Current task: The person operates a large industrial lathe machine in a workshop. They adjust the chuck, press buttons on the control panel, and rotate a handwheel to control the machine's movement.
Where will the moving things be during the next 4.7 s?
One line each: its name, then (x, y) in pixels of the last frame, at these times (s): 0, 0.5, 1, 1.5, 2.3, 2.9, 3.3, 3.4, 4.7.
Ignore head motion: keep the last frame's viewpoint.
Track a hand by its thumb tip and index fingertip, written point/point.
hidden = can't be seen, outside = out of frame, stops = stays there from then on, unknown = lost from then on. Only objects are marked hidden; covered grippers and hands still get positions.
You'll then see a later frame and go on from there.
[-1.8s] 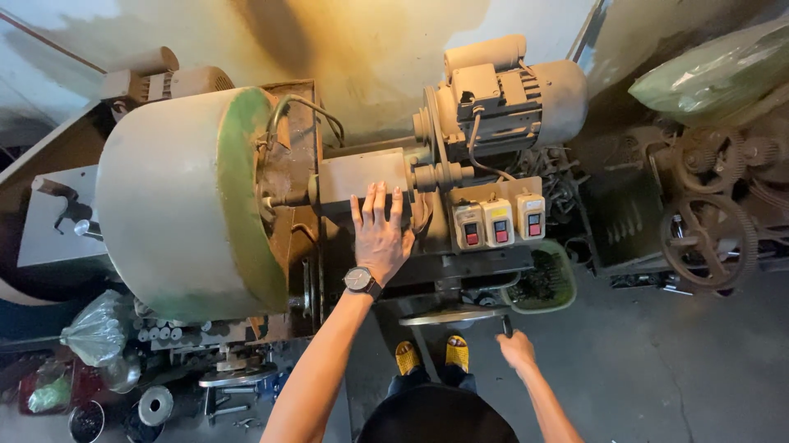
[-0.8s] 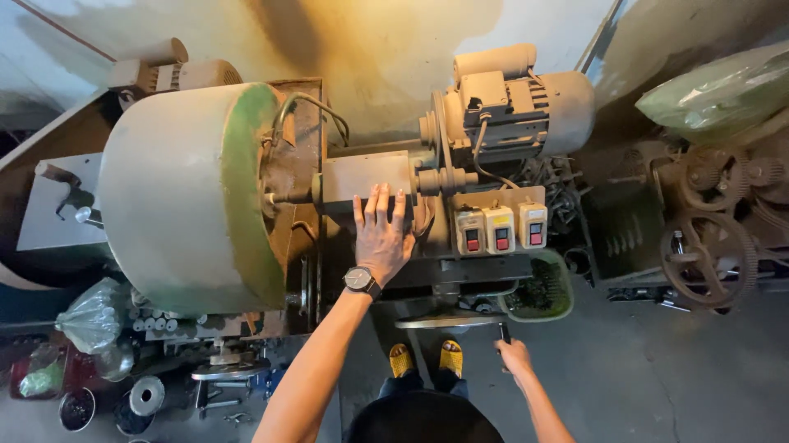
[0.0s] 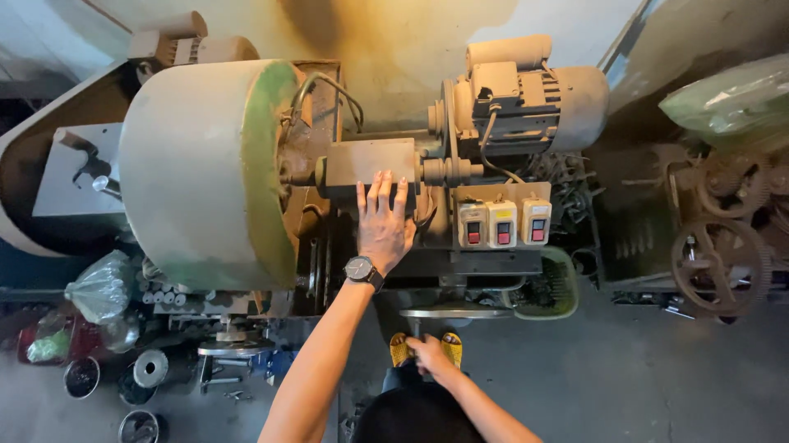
sliding grinding spindle carriage with motor: (371, 166) (377, 166) (371, 166) (373, 164) (375, 166) (380, 164) (377, 167) (376, 165) (388, 163)
left hand: (408, 223)/(403, 178) (415, 226)/(410, 178) (411, 221)/(404, 179) (414, 220)/(407, 179) (415, 221)/(408, 179) (418, 223)/(413, 178) (417, 222)/(411, 182) (415, 223)/(407, 181) (458, 252)/(455, 212)
right hand: (411, 340)/(414, 347) (497, 335)/(504, 346) (404, 338)/(409, 346) (486, 338)/(492, 348) (402, 341)/(409, 349) (499, 334)/(504, 346) (438, 345)/(440, 355) (410, 339)/(414, 352) (534, 286)/(552, 267)

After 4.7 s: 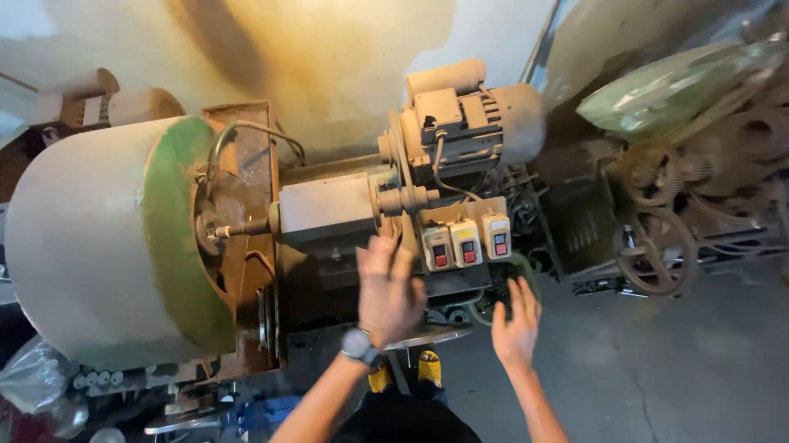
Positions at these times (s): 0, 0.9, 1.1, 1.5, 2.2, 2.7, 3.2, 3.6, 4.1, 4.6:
spoked metal handwheel with crank: (425, 337) (425, 337) (425, 337) (425, 337) (431, 361) (425, 327) (424, 327) (426, 341) (396, 333) (396, 333)
grey and green curved chuck guard: (117, 242) (117, 242) (117, 242) (117, 242) (117, 242) (117, 242) (117, 242) (117, 242) (117, 242) (164, 248)
sliding grinding spindle carriage with motor: (327, 206) (327, 206) (327, 206) (327, 206) (325, 248) (341, 236) (394, 212) (435, 195) (406, 212) (406, 212)
left hand: (418, 284)/(406, 248) (452, 298)/(448, 258) (455, 295)/(450, 256) (419, 336)/(410, 300) (371, 373)/(367, 351) (398, 348)/(394, 330) (397, 347)/(394, 328) (381, 354)/(373, 337) (195, 371)/(130, 368) (188, 361)/(128, 356)
right hand: (501, 304)/(515, 282) (476, 291)/(479, 254) (474, 292)/(480, 254) (498, 332)/(507, 321) (407, 370)/(417, 359) (484, 362)/(484, 364) (389, 378)/(387, 377) (487, 357)/(497, 352) (350, 372)/(341, 364) (315, 351)/(309, 345)

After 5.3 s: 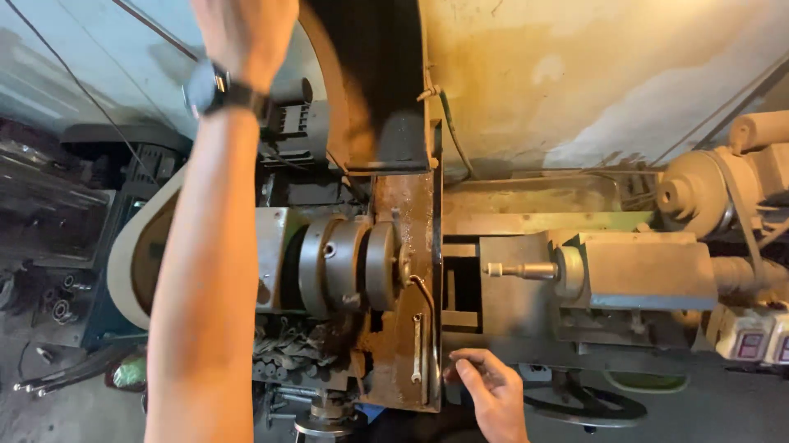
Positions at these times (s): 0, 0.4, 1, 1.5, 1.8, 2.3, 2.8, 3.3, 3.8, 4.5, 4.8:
grey and green curved chuck guard: (364, 74) (370, 90) (362, 114) stops
small steel cylindrical plug gauge: hidden hidden (229, 305) (394, 400) (418, 385) (417, 399) (399, 343) (393, 278) (395, 272) stops
round steel lathe chuck: (349, 266) (349, 266) (349, 266) (349, 266) (349, 266) (333, 287) (332, 284) (336, 278) (336, 274) stops
left hand: (291, 15)/outside (330, 77)/(303, 26) (255, 306)/(225, 292) (385, 415)/(398, 376) (403, 400)/(415, 352) (287, 267)/(293, 257) (293, 268)/(299, 262) (299, 259)/(308, 250) (306, 254)/(313, 247) (298, 266)/(295, 239) (298, 265)/(295, 238)
right hand: (463, 366)/(453, 358) (463, 347)/(454, 339) (442, 379)/(442, 390) (402, 410)/(410, 381) (413, 402)/(416, 379) (434, 407)/(425, 394) (404, 361)/(403, 341) (392, 299)/(397, 279) (391, 293)/(397, 274) (394, 218)/(363, 230) (389, 220)/(370, 228)

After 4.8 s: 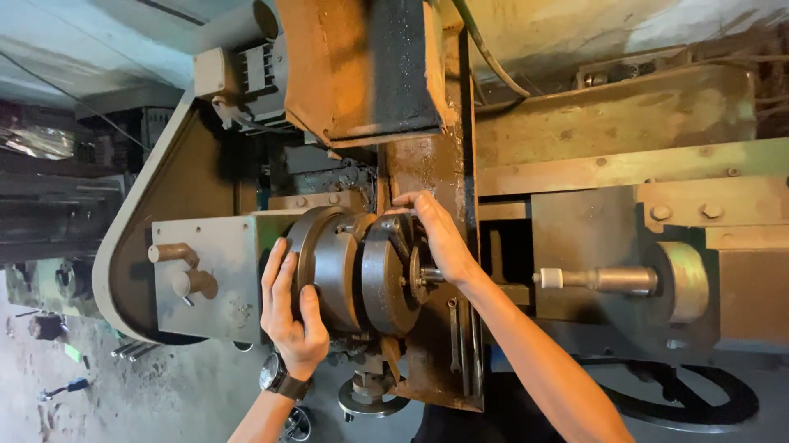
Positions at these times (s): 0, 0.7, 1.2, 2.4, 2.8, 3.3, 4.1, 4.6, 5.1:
round steel lathe chuck: (354, 273) (345, 286) (320, 307) (319, 299) stops
long bent metal rod: (473, 335) (473, 335) (473, 335) (409, 391) (408, 335) (417, 325) (423, 335) (420, 325) (440, 358)
left hand: (301, 286)/(289, 253) (303, 282)/(266, 252) (296, 298)/(253, 271) (443, 286)/(443, 262) (450, 257)/(454, 231) (461, 232)/(463, 221) (454, 242)/(457, 229) (457, 246)/(457, 232) (476, 254)/(459, 230)
right hand: (421, 199)/(397, 205) (482, 282)/(479, 266) (466, 405)/(494, 376) outside/(404, 440) (406, 367)/(393, 350) (418, 360)/(408, 348) (412, 364)/(401, 355) (407, 362)/(398, 351) (464, 422)/(442, 412)

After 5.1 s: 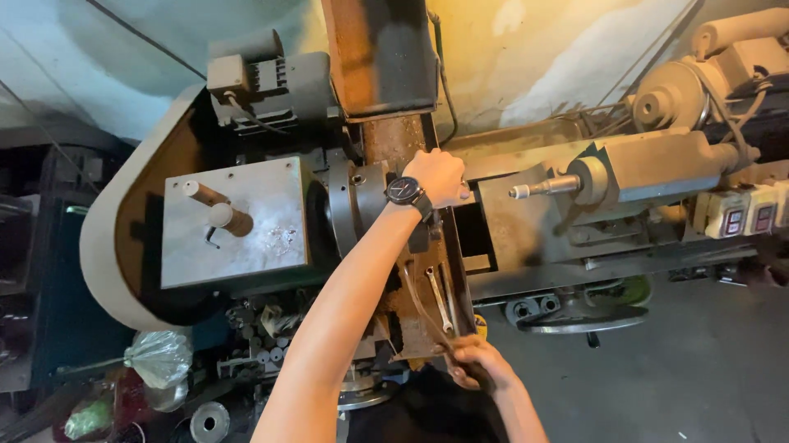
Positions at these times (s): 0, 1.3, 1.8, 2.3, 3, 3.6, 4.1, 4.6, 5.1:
spoked metal handwheel with crank: (582, 320) (582, 320) (582, 320) (582, 320) (582, 320) (582, 320) (579, 324) (566, 324) (592, 320)
grey and green curved chuck guard: (382, 58) (382, 58) (382, 58) outside (404, 218) (437, 187) stops
sliding grinding spindle carriage with motor: (660, 167) (660, 167) (660, 167) (660, 167) (660, 167) (660, 167) (591, 185) (578, 179) (614, 166)
small steel cylindrical plug gauge: hidden (239, 270) (260, 250) (279, 231) stops
long bent metal rod: (425, 314) (443, 267) stops
left hand: (460, 194)/(445, 182) (246, 260)/(222, 264) (303, 59)/outside outside (409, 360)/(356, 354) (454, 324)/(422, 331) (621, 338)/(610, 310) (608, 335)/(595, 319) (606, 357)/(597, 341)
right hand: (460, 348)/(439, 349) (477, 343)/(467, 331) (456, 305)/(450, 296) (493, 323)/(491, 312) (505, 329)/(501, 321) (616, 348)/(613, 348) (571, 336)/(562, 341) (505, 355)/(503, 349) (576, 368)/(570, 378)

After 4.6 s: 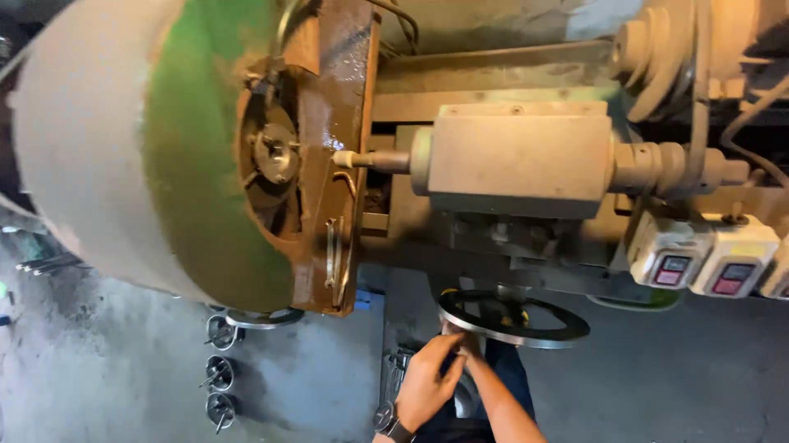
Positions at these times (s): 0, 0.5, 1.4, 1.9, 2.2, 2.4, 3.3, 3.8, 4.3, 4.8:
sliding grinding spindle carriage with motor: (520, 160) (484, 161) (424, 170) (424, 170) (424, 170) (424, 170) (410, 125) (421, 130) (401, 129) (424, 144)
left hand: (464, 362)/(460, 339) (460, 382)/(460, 362) (503, 335)/(506, 319) (555, 220)/(544, 182) (557, 221)/(552, 186) (555, 220)/(548, 186) (487, 359)/(483, 333) (452, 372)/(450, 346) (418, 378)/(414, 352) (494, 388)/(496, 365)
right hand: (445, 327)/(449, 320) (501, 366)/(493, 373) (592, 334)/(594, 335) (601, 230)/(671, 216) (627, 232)/(674, 217) (660, 227)/(671, 217) (568, 323)/(570, 327) (549, 340)/(555, 351) (426, 322)/(427, 335) (554, 355)/(549, 354)

